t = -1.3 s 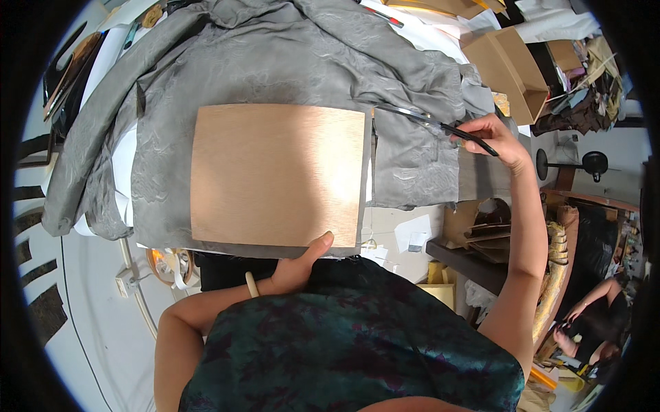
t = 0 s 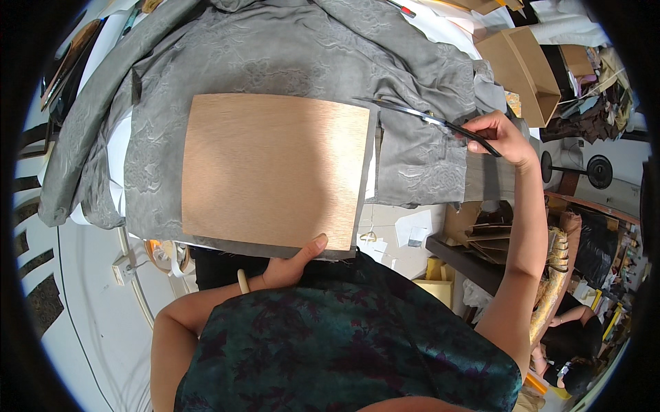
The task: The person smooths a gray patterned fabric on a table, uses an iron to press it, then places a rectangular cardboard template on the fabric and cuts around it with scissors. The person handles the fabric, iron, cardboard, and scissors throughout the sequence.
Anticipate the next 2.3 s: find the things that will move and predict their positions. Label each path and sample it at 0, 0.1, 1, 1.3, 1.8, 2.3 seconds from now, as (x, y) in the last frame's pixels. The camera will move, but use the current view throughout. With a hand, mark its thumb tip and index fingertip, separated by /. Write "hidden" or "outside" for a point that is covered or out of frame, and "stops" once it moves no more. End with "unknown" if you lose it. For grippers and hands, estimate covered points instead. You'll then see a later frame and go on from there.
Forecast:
black-handled scissors: (441, 123) (442, 122) (428, 117) (420, 114) (414, 111) (397, 106)
right hand: (465, 148)/(456, 132) (465, 147)/(456, 131) (452, 143)/(442, 126) (444, 138)/(434, 124) (439, 136)/(427, 120) (422, 132)/(411, 118)

